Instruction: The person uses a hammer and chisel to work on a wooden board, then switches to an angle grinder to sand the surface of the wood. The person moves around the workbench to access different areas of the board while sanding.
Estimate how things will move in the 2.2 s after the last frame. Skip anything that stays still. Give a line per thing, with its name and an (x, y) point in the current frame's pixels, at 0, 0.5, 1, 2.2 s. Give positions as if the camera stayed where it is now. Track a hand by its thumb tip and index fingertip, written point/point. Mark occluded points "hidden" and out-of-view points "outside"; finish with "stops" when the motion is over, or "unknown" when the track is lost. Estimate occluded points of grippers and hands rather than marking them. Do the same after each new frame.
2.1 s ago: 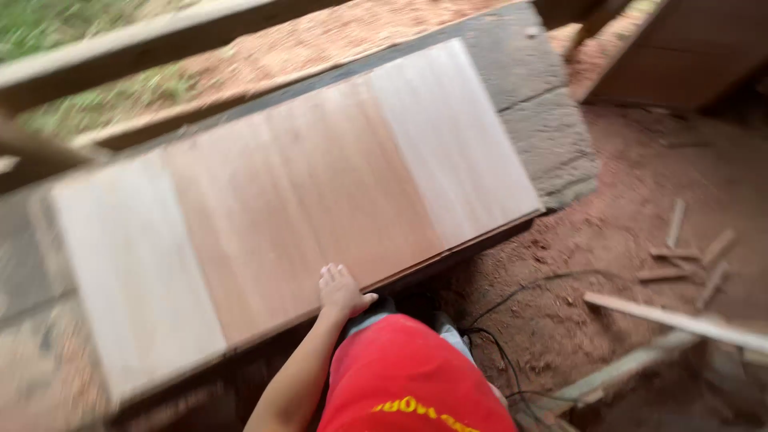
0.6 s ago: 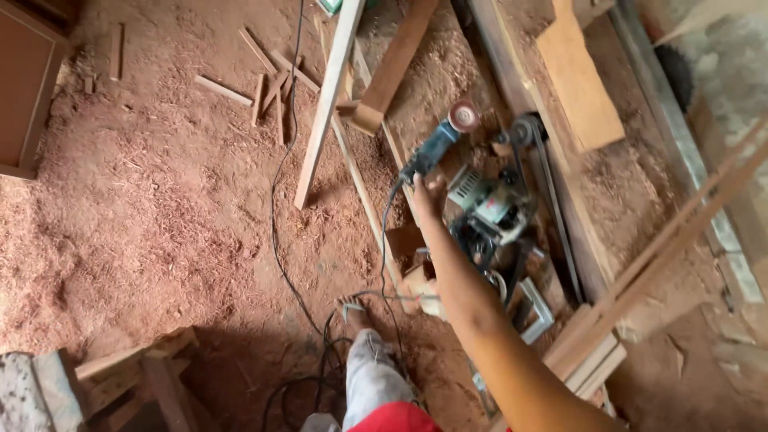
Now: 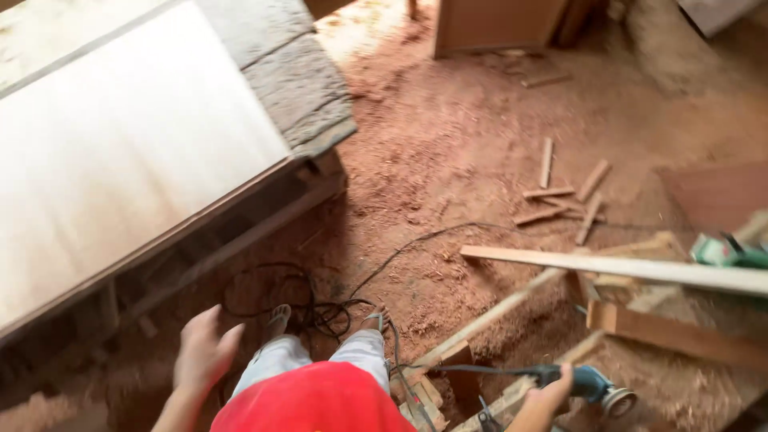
blue corded angle grinder: (584, 384) (312, 279) (188, 270) (88, 180)
left hand: (242, 328)/(219, 306) (329, 290)/(319, 269) (168, 291)/(172, 256) (93, 261)/(108, 258)
right hand: (566, 362)/(558, 367) (322, 326)/(343, 296) (210, 284)/(211, 274) (79, 162)/(82, 153)

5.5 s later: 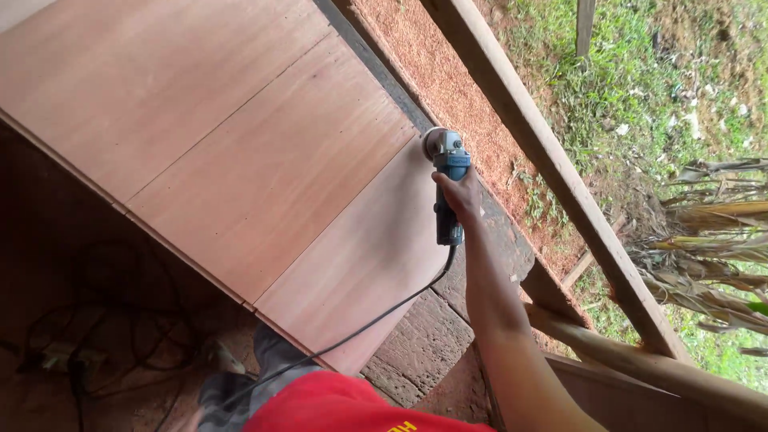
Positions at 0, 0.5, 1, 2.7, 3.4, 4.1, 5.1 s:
blue corded angle grinder: (450, 178) (459, 286) (463, 257) (429, 176) (379, 219) (317, 280) (282, 315)
left hand: (232, 409)/(217, 381) (395, 189)/(388, 158) (389, 194)/(381, 162) (195, 425)/outside outside outside outside
right hand: (435, 178)/(455, 171) (453, 281)/(458, 274) (467, 254)/(460, 245) (415, 180)/(435, 165) (365, 232)/(382, 205) (304, 300)/(321, 256) (280, 341)/(285, 293)

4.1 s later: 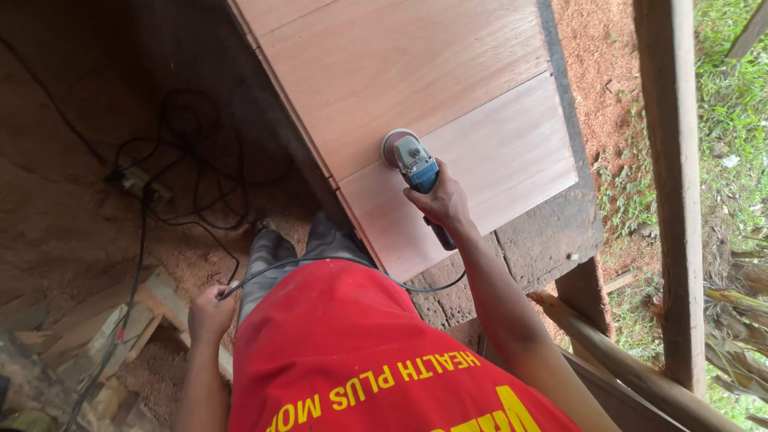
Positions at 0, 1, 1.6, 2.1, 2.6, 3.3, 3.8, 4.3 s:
blue corded angle grinder: (421, 178) (378, 199) (494, 139) (555, 140) (518, 171) (567, 109) (507, 135) (553, 111)
left hand: (234, 287)/(230, 289) (229, 290)/(226, 291) (236, 275)/(227, 279) (196, 260)/(192, 262) unknown
right hand: (406, 191)/(431, 157) (370, 221)/(386, 180) (475, 147)/(502, 134) (561, 131)/(554, 132) (505, 169)/(531, 161) (549, 117)/(570, 105) (500, 153)/(520, 124) (538, 119)/(559, 106)

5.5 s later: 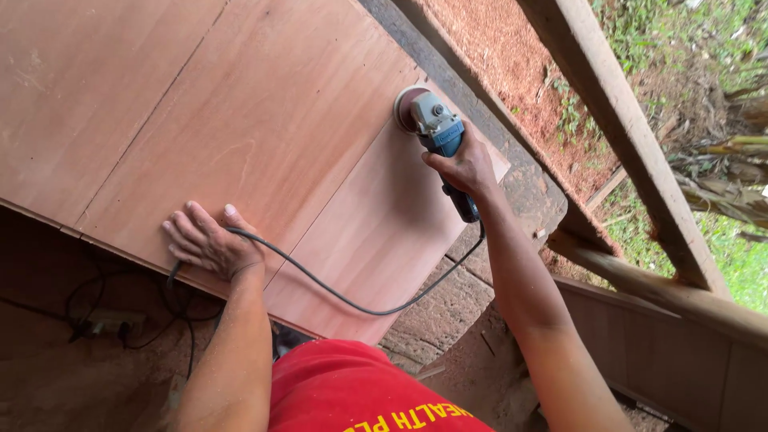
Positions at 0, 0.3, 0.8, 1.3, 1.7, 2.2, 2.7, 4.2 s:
blue corded angle grinder: (443, 140) (428, 156) (403, 187) (358, 239) (411, 178) (453, 125) (467, 120) (444, 135)
right hand: (427, 155)/(449, 124) (414, 172)/(434, 139) (394, 209)/(411, 165) (366, 259)/(370, 214) (406, 204)/(419, 161) (441, 145)/(464, 109) (453, 135)/(480, 105) (432, 157)/(450, 123)

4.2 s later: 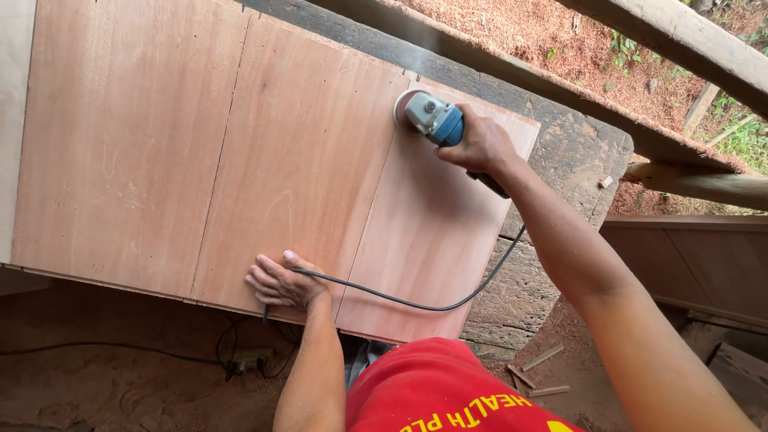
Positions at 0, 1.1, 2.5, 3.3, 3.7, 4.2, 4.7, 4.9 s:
blue corded angle grinder: (445, 127) (443, 133) (452, 132) (457, 118) (444, 132) (420, 204) (454, 121) (457, 115)
right hand: (438, 153)/(449, 113) (428, 154)/(443, 121) (440, 154)/(455, 115) (441, 134)/(454, 104) (432, 155)/(444, 121) (420, 222)/(419, 177) (442, 145)/(455, 110) (441, 134)/(452, 99)

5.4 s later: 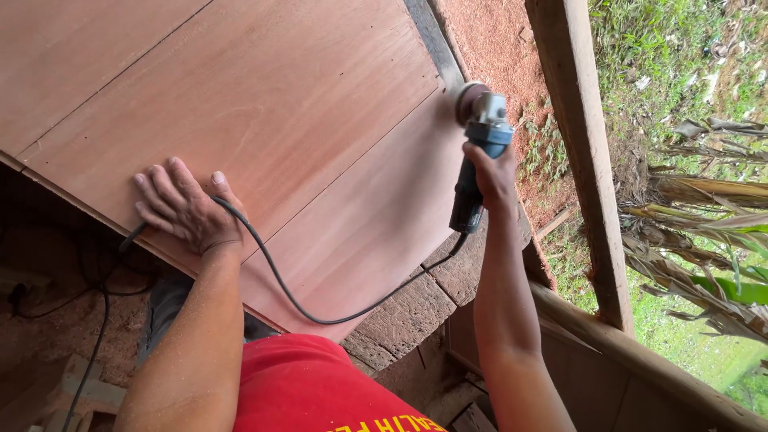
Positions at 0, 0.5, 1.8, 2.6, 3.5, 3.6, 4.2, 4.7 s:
blue corded angle grinder: (484, 146) (451, 153) (462, 177) (452, 152) (464, 148) (463, 145) (443, 164) (408, 188)
right hand: (466, 147)/(482, 135) (432, 159)/(449, 144) (446, 176)/(464, 164) (435, 148)/(455, 144) (448, 148)/(469, 136) (446, 146)/(469, 131) (426, 177)/(451, 151) (395, 208)/(419, 169)

